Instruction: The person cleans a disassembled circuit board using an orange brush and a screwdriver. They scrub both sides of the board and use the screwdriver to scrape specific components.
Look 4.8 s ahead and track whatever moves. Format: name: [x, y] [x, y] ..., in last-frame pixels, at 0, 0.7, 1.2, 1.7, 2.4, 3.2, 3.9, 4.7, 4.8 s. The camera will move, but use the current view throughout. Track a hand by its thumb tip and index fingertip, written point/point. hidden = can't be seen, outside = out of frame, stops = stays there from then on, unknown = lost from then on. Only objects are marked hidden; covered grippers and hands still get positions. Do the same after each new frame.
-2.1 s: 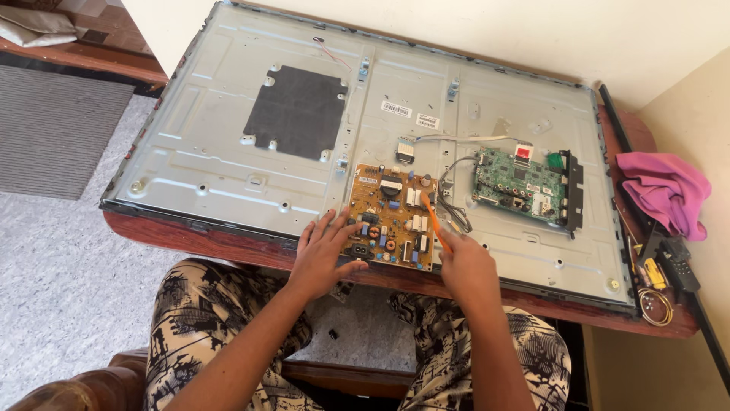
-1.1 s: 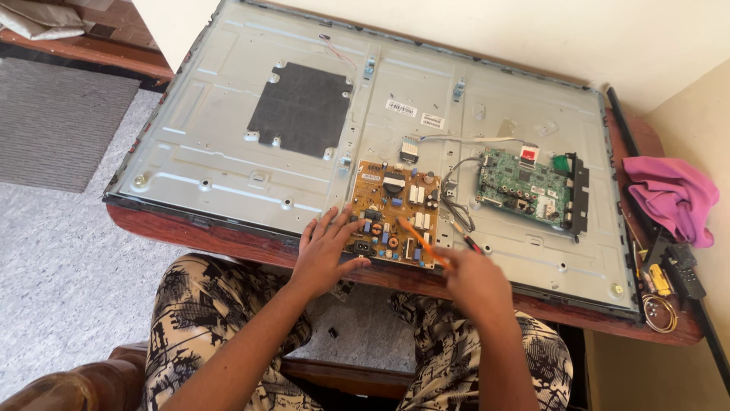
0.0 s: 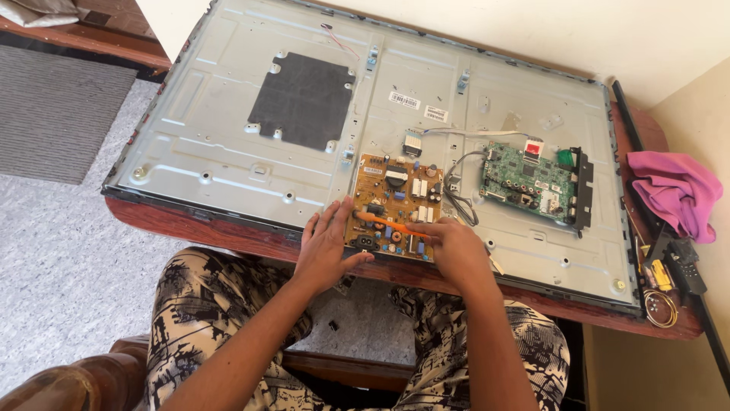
orange toothbrush: [394, 226] [382, 242] [395, 245] [408, 244] [388, 235] [399, 243] [395, 232] stops
right hand: [432, 239]/[408, 223] [417, 249]/[393, 239] [434, 249]/[412, 239] [446, 252]/[418, 239] [429, 250]/[407, 235] [429, 268]/[413, 246] [417, 260]/[409, 234] [415, 264]/[406, 237] [424, 269]/[413, 242]

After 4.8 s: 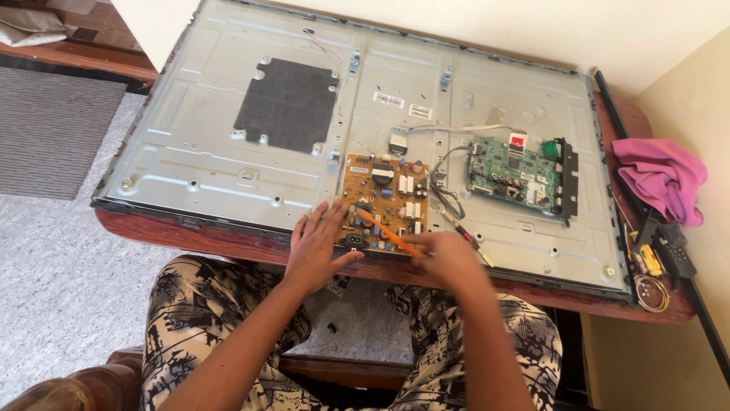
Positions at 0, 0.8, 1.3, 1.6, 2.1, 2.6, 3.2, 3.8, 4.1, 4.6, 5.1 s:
orange toothbrush: [387, 232] [380, 240] [381, 231] [405, 227] [419, 240] [415, 248] [412, 217] [422, 229] [413, 218] [417, 217] [393, 206]
right hand: [415, 265]/[404, 238] [416, 259]/[401, 241] [415, 244]/[400, 231] [428, 249]/[420, 232] [449, 265]/[437, 243] [447, 263]/[435, 245] [434, 235]/[428, 218] [443, 244]/[437, 224] [439, 240]/[433, 220] [435, 237]/[431, 219] [415, 224]/[406, 209]

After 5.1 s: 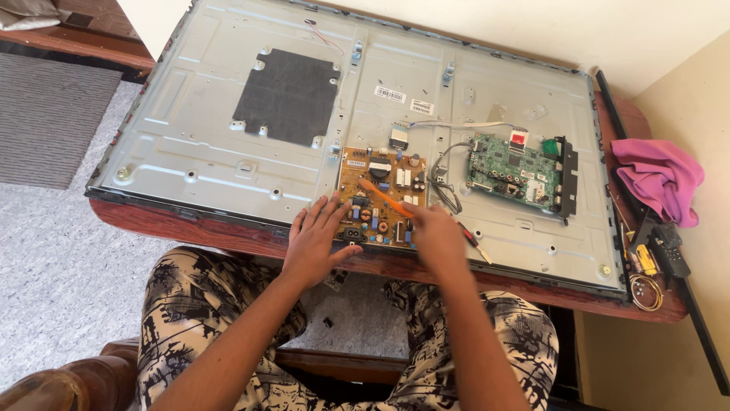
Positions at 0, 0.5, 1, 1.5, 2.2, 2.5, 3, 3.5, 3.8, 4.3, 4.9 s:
orange toothbrush: [390, 202] [370, 204] [373, 200] [396, 209] [392, 216] [384, 216] [372, 229] [368, 230] [389, 234] [409, 250] [414, 236]
left hand: [361, 250]/[346, 203] [361, 250]/[346, 203] [360, 250]/[346, 203] [360, 250]/[346, 204] [362, 250]/[334, 194] stops
right hand: [412, 221]/[404, 205] [401, 220]/[387, 207] [403, 211]/[391, 204] [436, 225]/[413, 208] [430, 225]/[411, 214] [426, 229]/[407, 216] [415, 236]/[393, 225] [400, 237]/[384, 226] [428, 245]/[411, 233] [445, 254]/[429, 243] [450, 243]/[438, 234]

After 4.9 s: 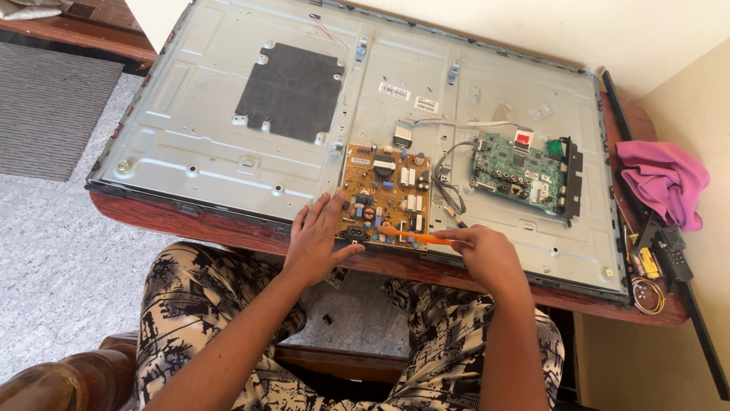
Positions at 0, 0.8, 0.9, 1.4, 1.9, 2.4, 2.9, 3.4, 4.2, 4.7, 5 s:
orange toothbrush: [417, 236] [399, 211] [416, 214] [432, 222] [441, 203] [456, 224] [480, 186] [437, 182] [490, 202] [488, 210] [465, 203]
brown power supply circuit board: [386, 198] [386, 198] [386, 198] [386, 198] [386, 198] [386, 198] [386, 197] [382, 200] [405, 176] [405, 194] [394, 194]
left hand: [364, 247]/[339, 193] [366, 248]/[341, 193] [365, 247]/[340, 193] [364, 248]/[340, 193] [364, 248]/[340, 193] [364, 246]/[340, 193] [367, 229]/[345, 187] [345, 182]/[351, 186] [366, 178]/[386, 163] [348, 186]/[360, 190] [339, 189]/[348, 192]
right hand: [454, 244]/[442, 235] [423, 236]/[417, 221] [443, 236]/[435, 221] [463, 241]/[453, 228] [472, 220]/[461, 209] [484, 247]/[473, 233] [464, 217]/[473, 223] [431, 201]/[424, 209] [494, 194]/[480, 197] [490, 197]/[475, 205] [447, 208]/[450, 219]

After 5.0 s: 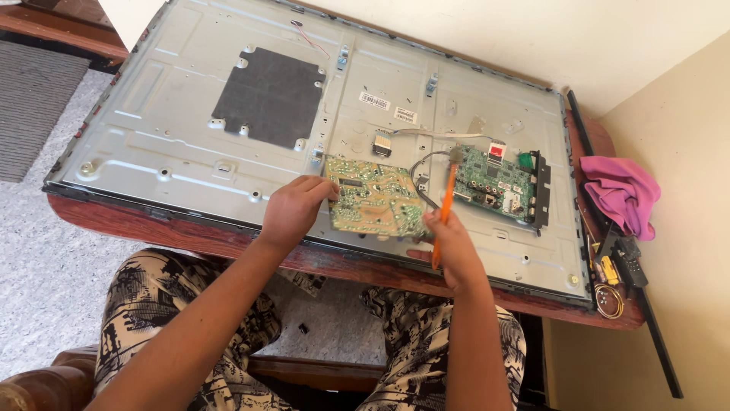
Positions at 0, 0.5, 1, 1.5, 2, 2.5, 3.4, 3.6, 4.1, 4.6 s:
orange toothbrush: [446, 207] [422, 204] [435, 195] [349, 240] [384, 242] [412, 225] [412, 189] [356, 199] [349, 178] [353, 174]
left hand: [323, 192]/[332, 194] [321, 199]/[328, 187] [341, 248]/[319, 186] stops
right hand: [428, 212]/[432, 222] [413, 224]/[422, 237] [429, 217]/[430, 226] [381, 253]/[367, 239] [410, 257]/[401, 244] [430, 240]/[423, 227] [420, 215]/[418, 194] [375, 225]/[366, 214] [362, 214]/[358, 182] [374, 208]/[365, 180]

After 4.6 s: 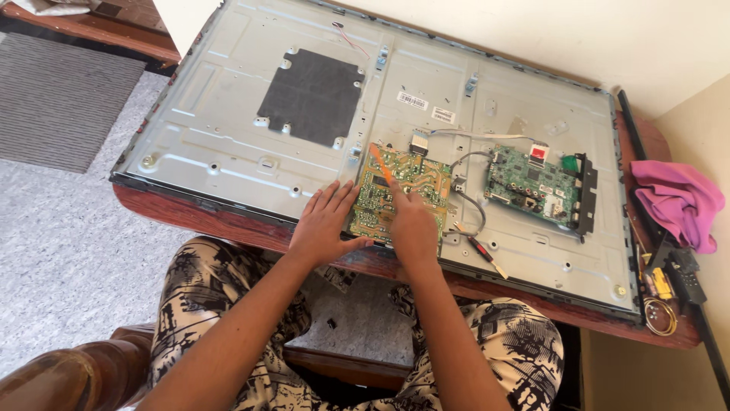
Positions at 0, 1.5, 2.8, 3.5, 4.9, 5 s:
orange toothbrush: [387, 175] [387, 203] [450, 204] [397, 213] [389, 208] [390, 214]
right hand: [406, 209]/[398, 181] [416, 236]/[403, 212] [470, 234]/[454, 208] [421, 236]/[411, 218] [424, 230]/[404, 213] [425, 234]/[405, 219]

